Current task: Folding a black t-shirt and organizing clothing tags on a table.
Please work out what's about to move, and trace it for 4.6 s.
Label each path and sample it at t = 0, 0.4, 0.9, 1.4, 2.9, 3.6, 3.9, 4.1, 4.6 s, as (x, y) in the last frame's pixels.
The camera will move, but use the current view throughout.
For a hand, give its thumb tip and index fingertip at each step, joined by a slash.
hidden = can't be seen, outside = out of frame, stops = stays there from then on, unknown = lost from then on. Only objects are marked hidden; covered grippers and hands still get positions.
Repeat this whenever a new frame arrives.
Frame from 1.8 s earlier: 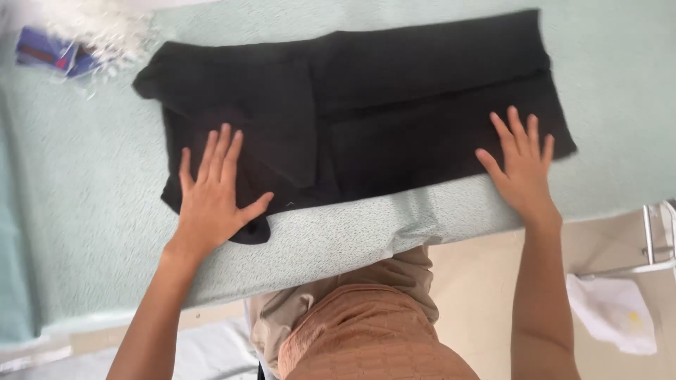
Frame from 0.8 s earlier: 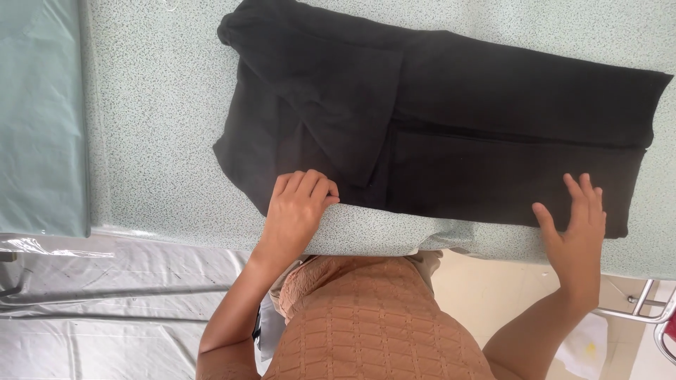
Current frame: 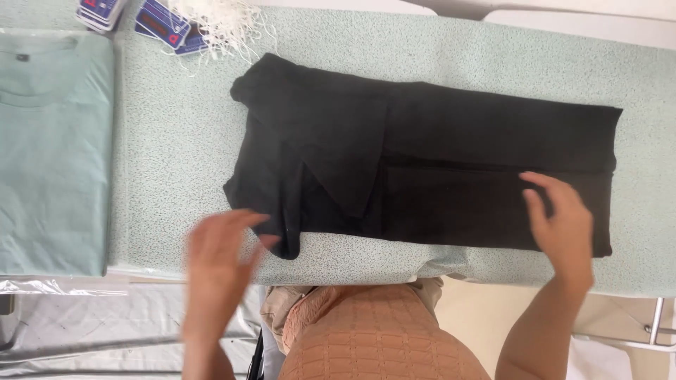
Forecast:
black t-shirt: (412, 164) (410, 174) (402, 171) (399, 170) (413, 150) (414, 181) (405, 174) (422, 162) (422, 162)
bundle of white tag strings: (220, 23) (220, 23) (220, 23) (220, 23) (220, 23) (220, 23) (220, 23) (220, 23) (240, 56)
left hand: (273, 242)/(262, 218) (191, 276)/(202, 255) (327, 209)/(332, 140) (318, 174)/(317, 121) (319, 197)/(326, 206) (298, 162)/(301, 141) (316, 89)/(301, 50) (272, 61)/(258, 40) (236, 55)/(229, 48)
right hand: (532, 192)/(525, 178) (519, 192)/(521, 181) (508, 183)/(511, 179) (563, 174)/(582, 152) (569, 216)/(563, 203) (573, 205)/(583, 178) (524, 113)/(546, 84) (535, 90)/(555, 61) (545, 83)/(560, 60)

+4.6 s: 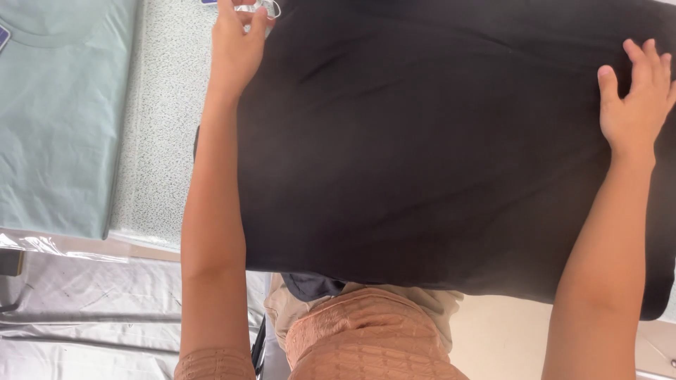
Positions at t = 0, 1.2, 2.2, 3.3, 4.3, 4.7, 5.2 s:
black t-shirt: (433, 137) (433, 137) (433, 137) (433, 137) (433, 137) (465, 147) (465, 142)
bundle of white tag strings: (264, 8) outside outside outside stops
left hand: (260, 10)/(253, 3) outside outside outside outside outside outside
right hand: (606, 70)/(626, 44) (615, 68)/(634, 43) (615, 73)/(632, 51) (616, 68)/(634, 45) (618, 67)/(636, 44) (618, 71)/(637, 47) (628, 66)/(646, 44)

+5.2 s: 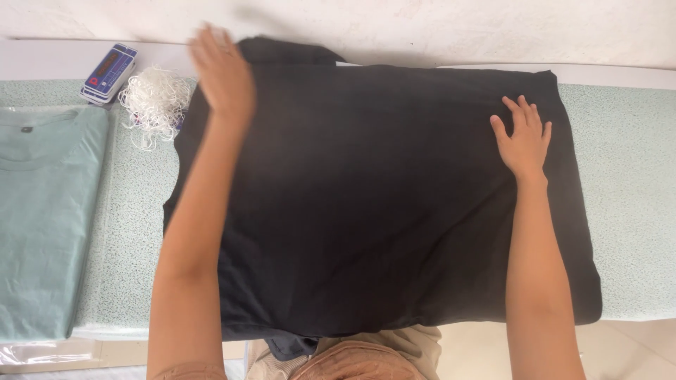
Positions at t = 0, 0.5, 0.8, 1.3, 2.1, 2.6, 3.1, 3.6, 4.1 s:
black t-shirt: (386, 190) (386, 190) (386, 190) (386, 190) (382, 182) (390, 168) (392, 165) (391, 155) (383, 164)
left hand: (232, 55)/(222, 29) (318, 110)/(304, 85) (317, 111)/(302, 86) (317, 110)/(304, 83) (295, 70)/(295, 61) (334, 48)/(344, 46) (346, 51)/(354, 63) (329, 39)/(313, 35) (317, 50)/(310, 39)
right hand: (494, 117)/(504, 100) (496, 114)/(507, 99) (495, 115)/(505, 100) (496, 111)/(504, 100) (541, 92)/(538, 95) (556, 58)/(564, 58) (581, 53)/(578, 50) (610, 37)/(609, 35) (570, 63)/(563, 58)

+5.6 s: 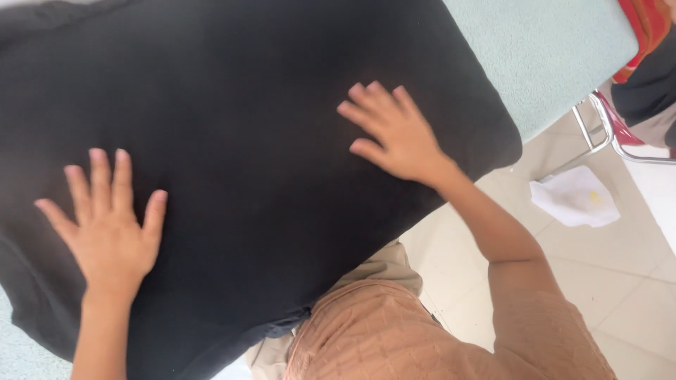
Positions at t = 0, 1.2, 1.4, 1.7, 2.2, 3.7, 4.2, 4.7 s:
black t-shirt: (243, 137) (257, 169) (257, 170) (260, 171) (261, 170) (318, 99) (318, 99) (250, 115)
left hand: (160, 194)/(120, 152) (323, 298)/(312, 258) (312, 302)/(311, 267) (296, 317)/(304, 279) (284, 308)/(313, 271) unknown
right hand: (353, 145)/(344, 107) (510, 150)/(516, 149) (507, 151)/(515, 135) (509, 157)/(515, 144) (509, 167)/(519, 141) (452, 105)/(476, 53) (350, 45)/outside outside

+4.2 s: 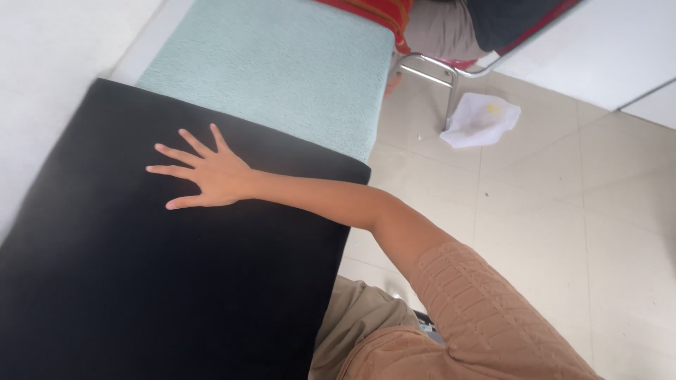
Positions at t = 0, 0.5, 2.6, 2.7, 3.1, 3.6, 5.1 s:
black t-shirt: (164, 274) (111, 344) outside outside outside outside outside
right hand: (169, 208)/(150, 170) (144, 173)/(115, 161) (259, 206)/(301, 183) (254, 225)/(266, 197) (255, 224)/(270, 199) (253, 229)/(264, 205) unknown

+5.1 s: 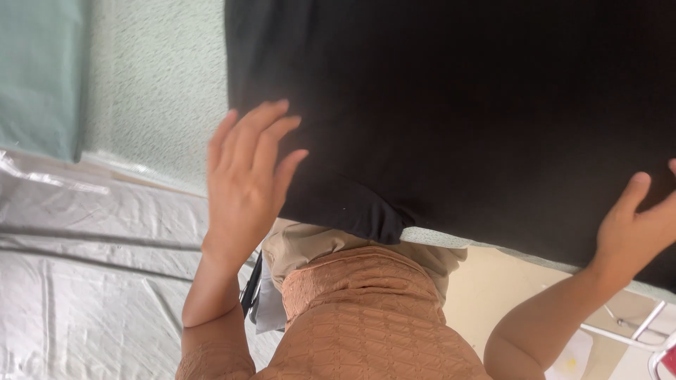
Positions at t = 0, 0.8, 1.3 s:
black t-shirt: (454, 100) (455, 105) (480, 119)
left hand: (301, 144)/(292, 121) (408, 195)/(410, 150) (411, 213)/(457, 186)

